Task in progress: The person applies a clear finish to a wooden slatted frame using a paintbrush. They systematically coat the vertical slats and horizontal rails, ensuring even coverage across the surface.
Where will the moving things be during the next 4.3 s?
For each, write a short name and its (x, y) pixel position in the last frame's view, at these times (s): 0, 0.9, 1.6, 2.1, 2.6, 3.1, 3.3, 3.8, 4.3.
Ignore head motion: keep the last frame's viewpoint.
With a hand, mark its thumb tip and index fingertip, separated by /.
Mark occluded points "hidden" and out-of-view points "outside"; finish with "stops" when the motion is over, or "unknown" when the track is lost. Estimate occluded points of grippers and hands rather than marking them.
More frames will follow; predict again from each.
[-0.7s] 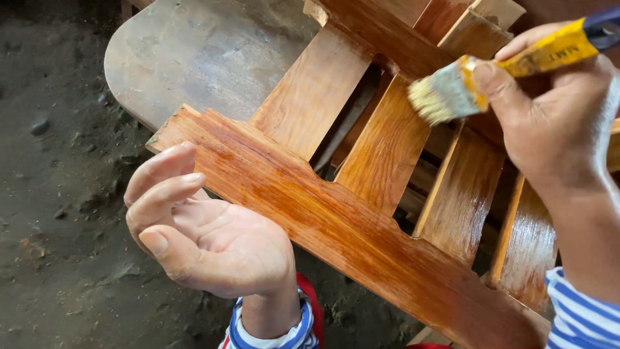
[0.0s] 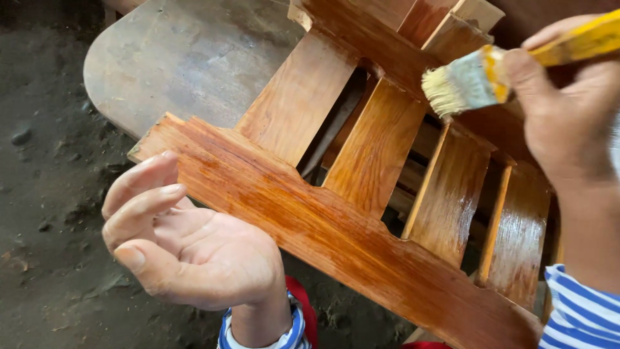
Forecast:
paintbrush with yellow and blue handle: (538, 58) (523, 116) (558, 104) (494, 113) (495, 132) (555, 97) (530, 126) (540, 94) (532, 149)
left hand: (123, 254)/(176, 198) (128, 251)/(176, 196) (132, 248)/(180, 202) (139, 241)/(185, 196) (136, 242)/(184, 197) (135, 245)/(184, 196) (137, 245)/(184, 196) (140, 245)/(187, 196) (136, 238)/(183, 192)
right hand: (504, 47)/(534, 42) (473, 97)/(521, 119) (556, 62)/(551, 104) (465, 92)/(492, 112) (456, 108)/(488, 130) (546, 87)/(525, 58) (499, 103)/(517, 97) (523, 65)/(539, 90) (502, 152)/(529, 139)

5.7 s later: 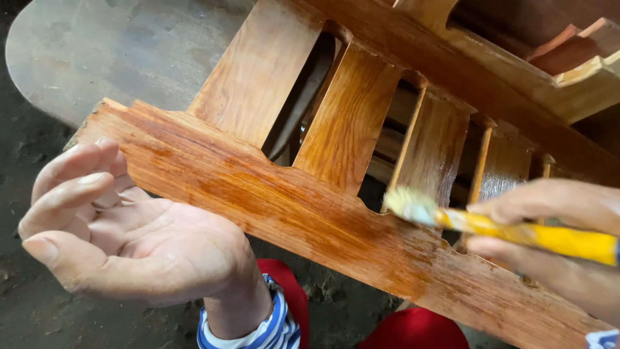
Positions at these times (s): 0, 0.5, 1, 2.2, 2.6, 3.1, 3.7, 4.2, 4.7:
paintbrush with yellow and blue handle: (504, 229) (541, 173) (532, 121) (503, 221) (532, 70) (448, 43) (543, 31) (532, 41) outside
left hand: (31, 251)/(103, 187) (38, 264)/(108, 194) (35, 252)/(110, 191) (20, 249)/(98, 187) (15, 244)/(89, 186) (16, 245)/(88, 189) (31, 237)/(102, 185) outside/(45, 225) (517, 135)/(600, 81)
right hand: (479, 248)/(492, 212) (503, 179)/(533, 159) (492, 132)/(528, 101) (458, 243)/(466, 207) (494, 71)/(530, 57) (415, 36)/(442, 43) (511, 5)/(546, 12) (505, 0)/(531, 40) (529, 126)/outside

